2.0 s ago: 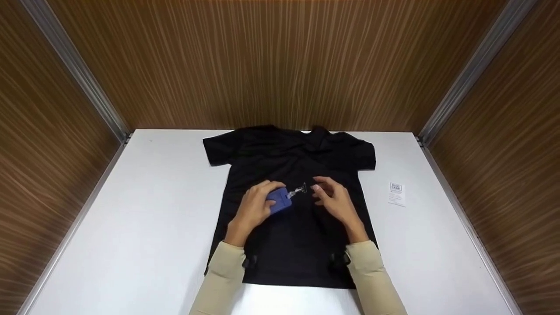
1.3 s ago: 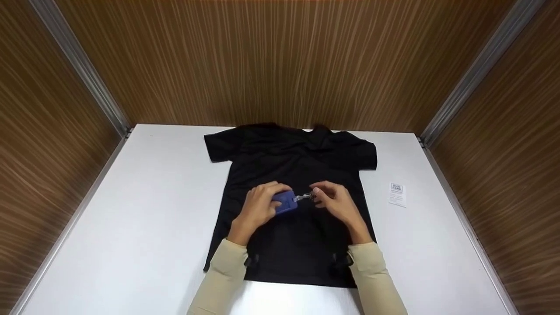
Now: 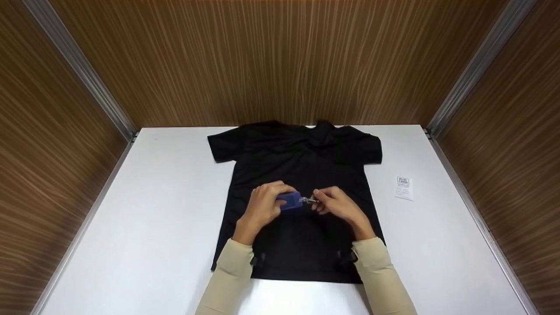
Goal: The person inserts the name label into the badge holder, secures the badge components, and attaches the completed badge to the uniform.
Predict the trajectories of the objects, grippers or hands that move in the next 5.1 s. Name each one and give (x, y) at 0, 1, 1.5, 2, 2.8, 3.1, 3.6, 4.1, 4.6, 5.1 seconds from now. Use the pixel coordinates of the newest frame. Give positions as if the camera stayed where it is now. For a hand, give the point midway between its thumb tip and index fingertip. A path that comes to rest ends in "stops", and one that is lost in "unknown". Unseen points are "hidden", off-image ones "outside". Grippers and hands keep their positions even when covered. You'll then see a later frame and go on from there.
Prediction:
blue badge holder: (288, 201) (290, 200) (290, 199) (292, 197) (293, 196) (293, 195) (294, 196) (294, 196) (298, 193) (299, 192)
left hand: (294, 194) (296, 196) (294, 196) (297, 195) (305, 195) stops
right hand: (317, 195) (315, 200) (313, 199) (312, 197) (312, 199) (310, 199) stops

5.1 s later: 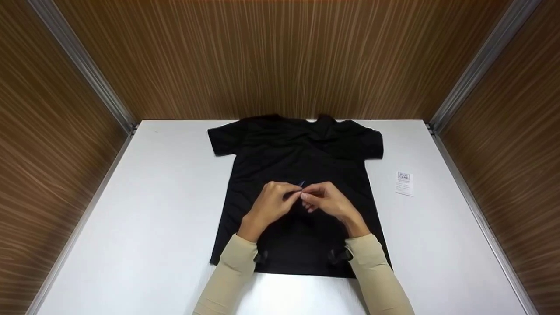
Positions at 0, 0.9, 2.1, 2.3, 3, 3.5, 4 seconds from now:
blue badge holder: (298, 186) (299, 186) (298, 187) (297, 190) (295, 202) (295, 200) (294, 197)

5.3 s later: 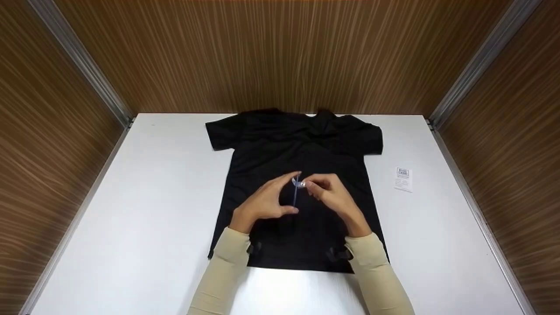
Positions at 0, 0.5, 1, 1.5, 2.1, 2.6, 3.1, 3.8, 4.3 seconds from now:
blue badge holder: (296, 192) (297, 188) (299, 180) (298, 180) stops
metal badge clip with clear strap: (300, 184) (308, 179) (319, 174) (320, 176) (319, 178) (319, 179) (319, 180) (320, 178) (325, 174)
right hand: (308, 184) (315, 179) (324, 172) (324, 175) (325, 177) (325, 177) (324, 180) (326, 177) (332, 173)

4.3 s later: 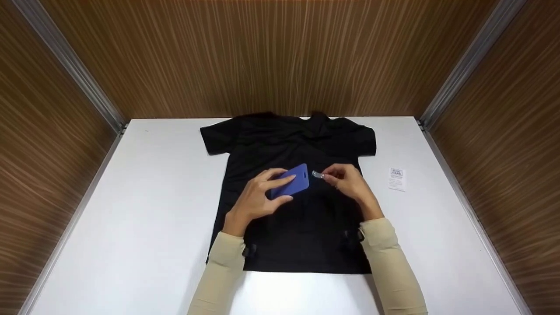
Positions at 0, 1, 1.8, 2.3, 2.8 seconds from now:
metal badge clip with clear strap: (321, 176) (327, 163) stops
right hand: (328, 175) (336, 161) stops

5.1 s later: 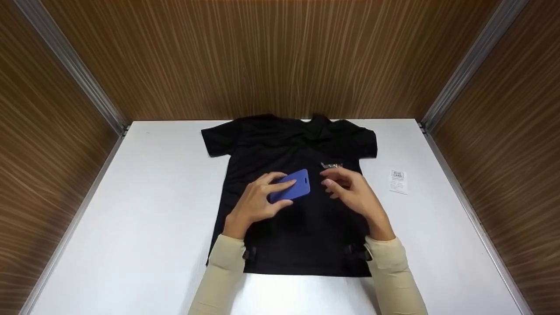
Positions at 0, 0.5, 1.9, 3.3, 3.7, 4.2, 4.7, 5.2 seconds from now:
right hand: (327, 176) (320, 178) (312, 181) (312, 184) stops

